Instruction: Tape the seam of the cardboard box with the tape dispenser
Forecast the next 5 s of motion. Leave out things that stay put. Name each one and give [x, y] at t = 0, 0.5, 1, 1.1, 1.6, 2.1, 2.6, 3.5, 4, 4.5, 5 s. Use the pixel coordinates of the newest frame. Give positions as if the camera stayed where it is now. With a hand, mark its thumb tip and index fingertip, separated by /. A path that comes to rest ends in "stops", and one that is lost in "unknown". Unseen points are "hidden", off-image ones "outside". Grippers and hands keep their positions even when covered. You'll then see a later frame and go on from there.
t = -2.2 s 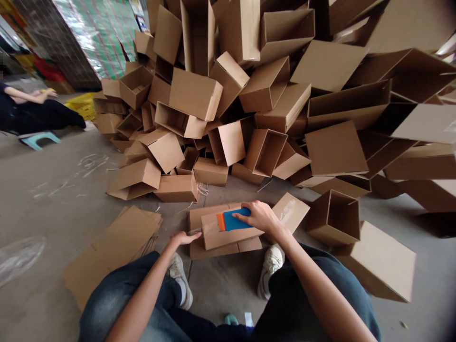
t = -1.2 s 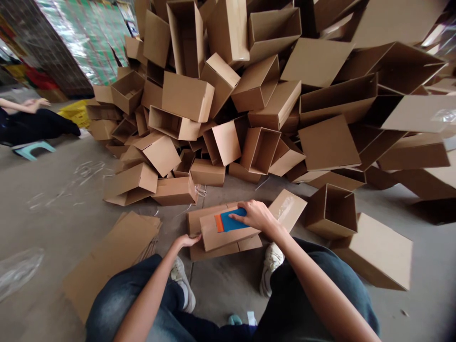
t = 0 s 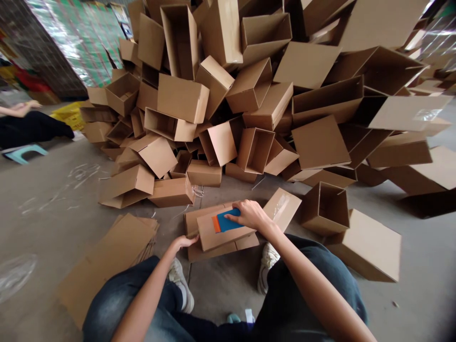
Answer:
blue and orange tape dispenser: [229, 220] [228, 221] [228, 221] [228, 221] [229, 220] [228, 221] [230, 221] [233, 218] [233, 219] [216, 225] [207, 221]
right hand: [226, 214]/[238, 213] [226, 214]/[238, 214] [226, 214]/[238, 214] [226, 214]/[238, 214] [227, 214]/[238, 213] [226, 214]/[238, 214] [227, 217]/[238, 214] [230, 213]/[241, 212] [230, 213]/[241, 212] [215, 219]/[224, 217] [207, 215]/[217, 213]

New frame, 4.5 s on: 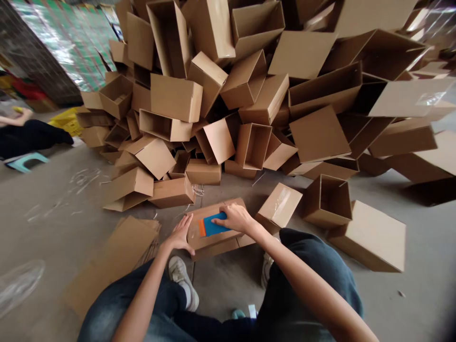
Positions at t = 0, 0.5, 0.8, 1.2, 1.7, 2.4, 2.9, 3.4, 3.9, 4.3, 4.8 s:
blue and orange tape dispenser: [215, 224] [205, 222] [212, 220] [226, 216] stops
right hand: [213, 219]/[223, 216] [204, 215]/[215, 213] [210, 214]/[219, 211] [220, 213]/[228, 209] stops

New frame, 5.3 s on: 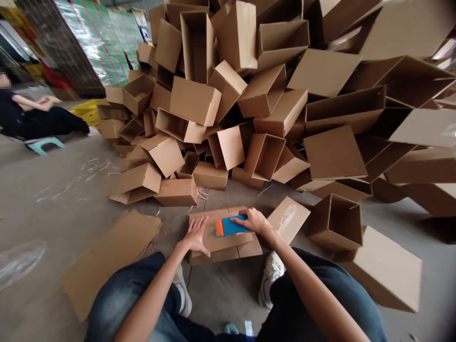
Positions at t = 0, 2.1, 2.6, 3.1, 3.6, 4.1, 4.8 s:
blue and orange tape dispenser: [233, 225] hidden [296, 222] [281, 225] [267, 228] [256, 229] [261, 231]

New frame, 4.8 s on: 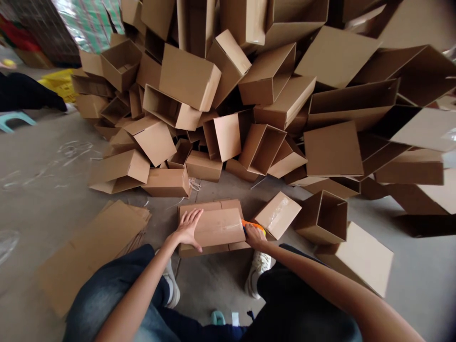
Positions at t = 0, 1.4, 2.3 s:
blue and orange tape dispenser: [254, 228] [279, 222] [279, 222]
right hand: [247, 234]/[247, 228] [243, 227]/[241, 214] [223, 239]/[221, 223]

